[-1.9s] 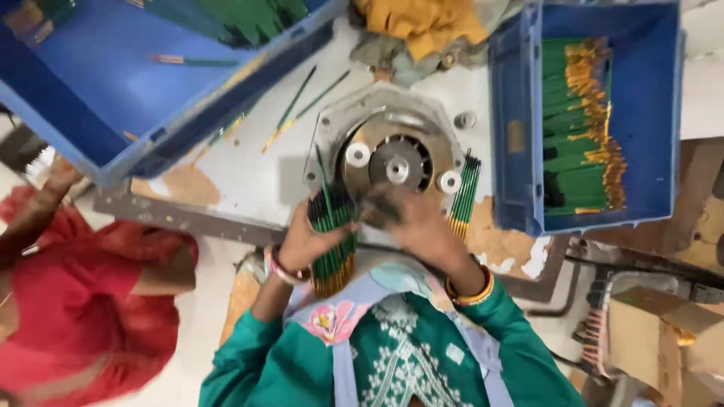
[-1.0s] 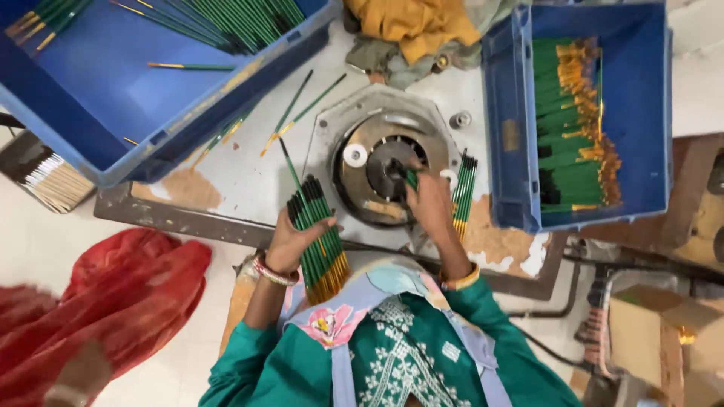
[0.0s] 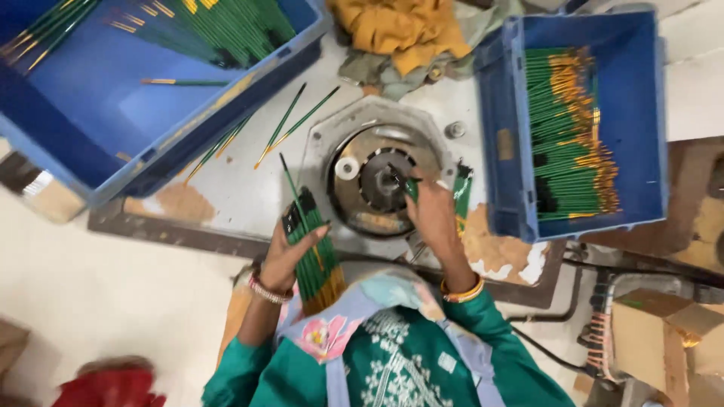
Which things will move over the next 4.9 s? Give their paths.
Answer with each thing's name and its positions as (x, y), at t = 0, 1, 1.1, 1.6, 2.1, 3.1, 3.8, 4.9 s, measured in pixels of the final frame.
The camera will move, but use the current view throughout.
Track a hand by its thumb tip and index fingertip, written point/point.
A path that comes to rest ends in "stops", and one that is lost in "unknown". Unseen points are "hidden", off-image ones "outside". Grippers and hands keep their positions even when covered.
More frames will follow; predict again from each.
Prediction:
large bundle of green paintbrushes: (312, 251) (315, 256) (314, 254) (323, 256) (335, 255) (322, 256) (312, 255) (317, 254)
small bunch of green paintbrushes: (408, 187) (429, 198) (409, 191) (430, 211) (383, 242) (437, 232) (410, 193) (413, 192)
left hand: (318, 233)/(306, 205) (324, 236)/(320, 226) (324, 233)/(320, 218) (335, 247)/(331, 219) (361, 262)/(363, 224) (334, 241)/(329, 225) (314, 225)/(310, 215) (323, 232)/(322, 224)
right hand: (408, 195)/(410, 172) (430, 210)/(434, 200) (414, 195)/(418, 175) (411, 200)/(409, 188) (370, 248)/(372, 222) (418, 213)/(420, 205) (412, 200)/(420, 175) (413, 203)/(421, 184)

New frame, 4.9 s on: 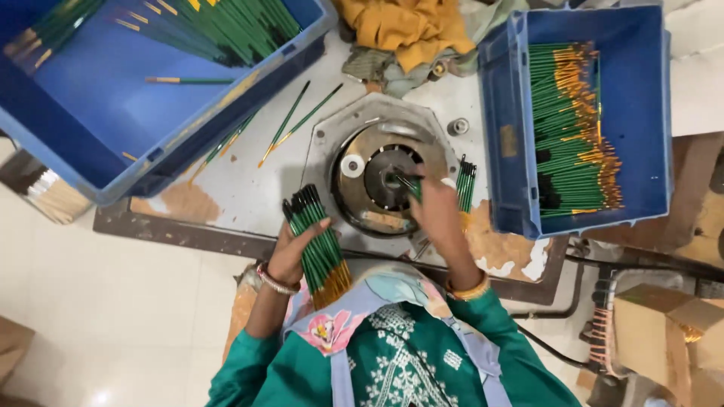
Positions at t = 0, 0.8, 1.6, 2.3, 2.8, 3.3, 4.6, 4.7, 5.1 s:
large bundle of green paintbrushes: (317, 246) (333, 242) (319, 243) (317, 248) (314, 247) (328, 247) (317, 241) stops
small bunch of green paintbrushes: (412, 187) (377, 232) (409, 184) (410, 193) (410, 191) (434, 208) (406, 197) (416, 201) (578, 195)
left hand: (322, 225)/(322, 218) (352, 252)/(349, 222) (331, 228)/(326, 218) (325, 226)/(324, 221) (328, 233)/(323, 222) (351, 240)/(343, 225) (327, 230)/(322, 217) stops
right hand: (411, 197)/(420, 178) (364, 245)/(380, 233) (404, 197)/(409, 171) (415, 206)/(424, 189) (405, 200)/(409, 175) (404, 200)/(404, 186) (413, 208)/(415, 176) (412, 214)/(421, 182) (583, 203)/(594, 184)

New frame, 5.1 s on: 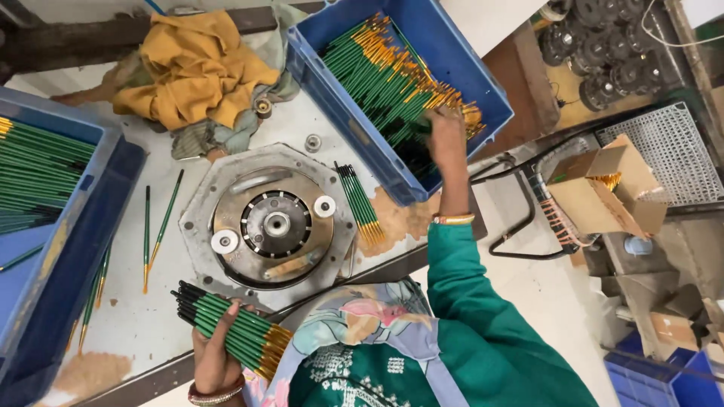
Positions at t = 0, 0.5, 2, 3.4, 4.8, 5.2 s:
large bundle of green paintbrushes: (232, 329) (250, 317) (235, 332) (236, 321) (229, 328) (230, 324)
small bunch of green paintbrushes: hidden hidden (290, 199) (269, 279) (323, 199) (280, 215)
left hand: (232, 311)/(229, 306) (264, 302)/(256, 295) (253, 320)/(247, 313) (252, 312)/(235, 292) (229, 304)/(219, 299) (232, 311)/(227, 303)
right hand: (429, 137)/(424, 118) (298, 224)/(296, 211) (281, 209)/(282, 209) (266, 290)/(266, 277) (298, 211)/(305, 211) (292, 225)/(280, 208)

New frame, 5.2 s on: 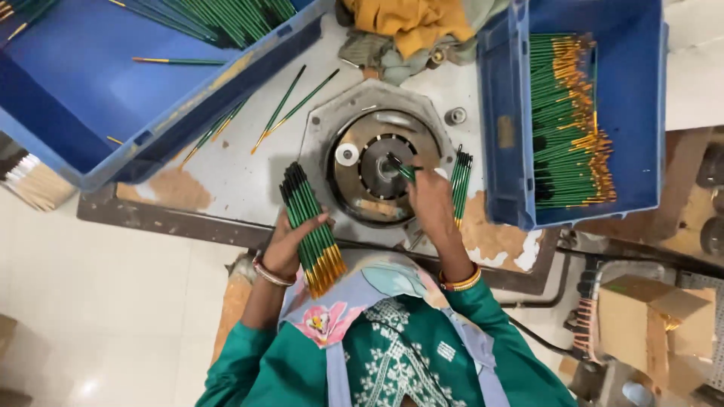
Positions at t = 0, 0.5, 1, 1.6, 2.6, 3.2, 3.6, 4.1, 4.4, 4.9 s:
large bundle of green paintbrushes: (312, 231) (316, 235) (318, 232) (329, 245) (316, 238) (317, 232) (312, 234) (324, 241) (311, 233) (308, 241)
small bunch of green paintbrushes: (406, 172) (461, 176) (476, 195) (397, 222) (408, 178) (483, 195) (400, 174) (385, 206) (473, 184) (400, 185)
left hand: (322, 222)/(319, 212) (329, 220)/(324, 203) (328, 221)/(326, 210) (352, 253)/(351, 235) (335, 234)/(331, 225) (327, 222)/(324, 200) (319, 220)/(319, 209) (346, 251)/(344, 243) (328, 227)/(321, 214) (318, 223)/(315, 218)
right hand: (408, 186)/(411, 166) (455, 183)/(469, 174) (479, 205)/(491, 197) (388, 235)/(385, 217) (406, 183)/(406, 165) (463, 178)/(465, 179) (399, 181)/(398, 166) (368, 215)/(371, 189) (454, 176)/(466, 188) (400, 191)/(397, 172)

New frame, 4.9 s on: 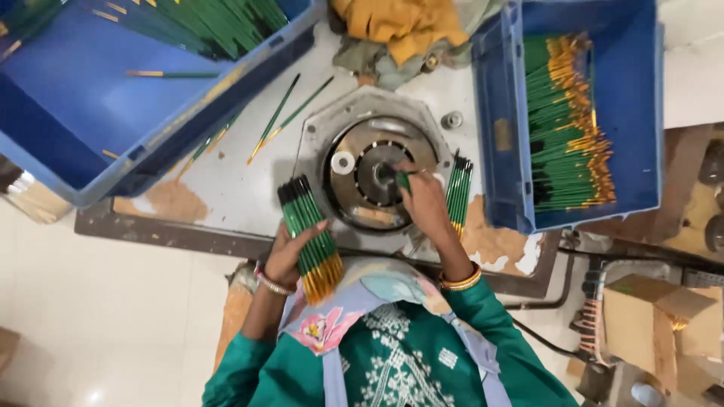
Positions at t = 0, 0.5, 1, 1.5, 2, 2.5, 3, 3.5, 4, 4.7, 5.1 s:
large bundle of green paintbrushes: (310, 239) (321, 239) (311, 238) (324, 238) (320, 235) (322, 235) (314, 230) (313, 236) (328, 233) (314, 233) (324, 236)
small bunch of green paintbrushes: (402, 180) (391, 206) (403, 189) (387, 209) (413, 186) (406, 184) (464, 177) (401, 178) (379, 217) (403, 171) (432, 175)
left hand: (319, 221)/(316, 215) (342, 247)/(338, 232) (325, 226)/(323, 209) (342, 247)/(339, 227) (332, 227)/(326, 217) (335, 229)/(330, 218) (331, 223)/(321, 204) (321, 220)/(319, 211) (352, 235)/(344, 203) (324, 220)/(326, 210) (344, 238)/(339, 223)
right hand: (402, 186)/(398, 167) (383, 215)/(389, 186) (405, 195)/(408, 173) (392, 222)/(392, 187) (423, 187)/(419, 169) (412, 192)/(404, 171) (442, 184)/(448, 189) (403, 181)/(410, 161) (366, 223)/(371, 212) (403, 182)/(401, 159) (412, 188)/(419, 178)

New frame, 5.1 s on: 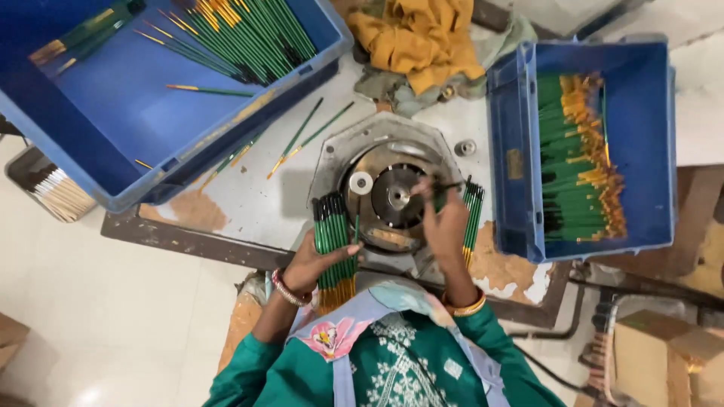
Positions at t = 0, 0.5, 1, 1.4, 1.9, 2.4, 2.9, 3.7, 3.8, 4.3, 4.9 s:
small bunch of green paintbrushes: (439, 194) (483, 210) (412, 195) (388, 232) (414, 197) (436, 191) (480, 217) (432, 190) (431, 201) (470, 207) (424, 224)
left hand: (353, 252)/(349, 237) (331, 233)/(331, 220) (337, 240)/(334, 231) (358, 249)/(351, 238) (340, 239)/(336, 229) (352, 252)/(348, 240) (341, 239)/(338, 219) (348, 248)/(344, 232) (354, 250)/(354, 241) (343, 244)/(342, 233) (350, 248)/(347, 240)
right hand: (420, 207)/(427, 198) (464, 201)/(471, 196) (412, 208)/(411, 187) (393, 226)/(395, 212) (412, 211)/(418, 186) (420, 200)/(430, 185) (453, 202)/(457, 199) (418, 202)/(425, 195) (422, 183)/(427, 175) (453, 200)/(451, 192) (401, 216)/(404, 201)

